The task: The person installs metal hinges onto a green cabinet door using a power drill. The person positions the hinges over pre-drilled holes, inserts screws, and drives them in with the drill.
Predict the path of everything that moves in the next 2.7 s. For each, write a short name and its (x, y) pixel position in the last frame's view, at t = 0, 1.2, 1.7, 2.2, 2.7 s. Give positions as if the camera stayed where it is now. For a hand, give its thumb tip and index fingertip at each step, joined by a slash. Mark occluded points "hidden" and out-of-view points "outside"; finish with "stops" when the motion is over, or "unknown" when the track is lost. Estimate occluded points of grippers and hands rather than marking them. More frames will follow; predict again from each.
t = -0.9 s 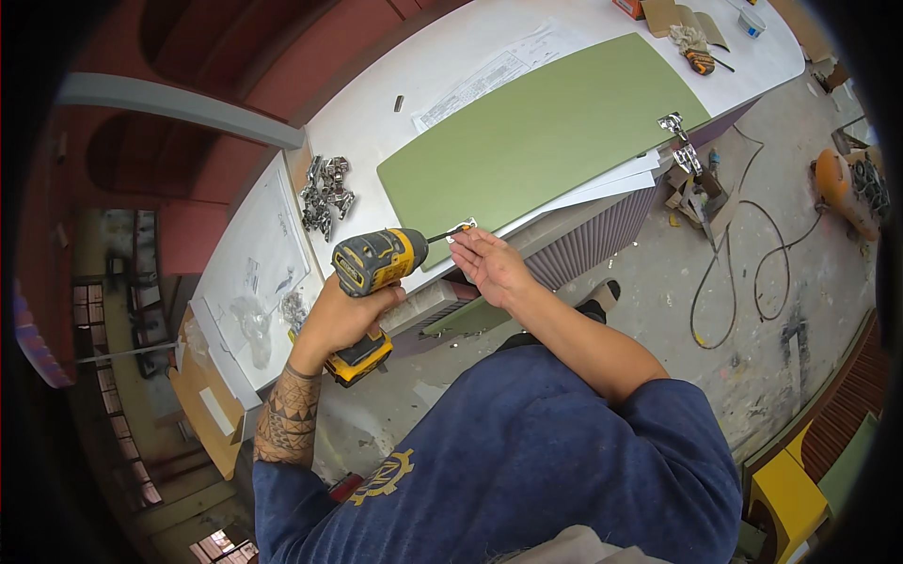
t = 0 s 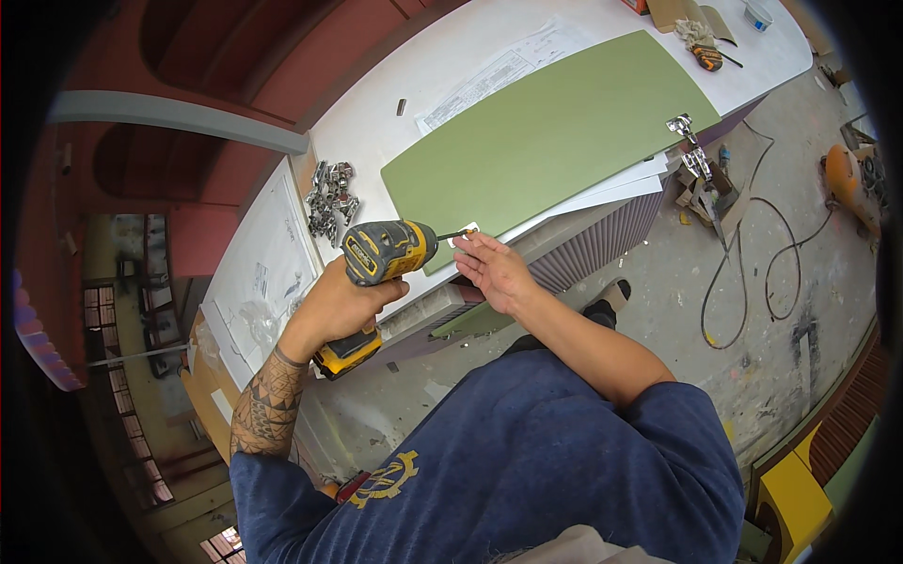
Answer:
yellow and black cordless drill: (377, 275) (382, 240) (365, 266) (315, 290) (315, 282)
left hand: (403, 283)/(398, 273) (407, 257)/(401, 250) (388, 269)/(386, 265) (321, 275)/(312, 264) (331, 291)/(315, 297)
right hand: (474, 238)/(464, 232) (499, 255)/(493, 257) (474, 258)/(481, 262) (474, 259)/(481, 253) (474, 264)/(482, 246)

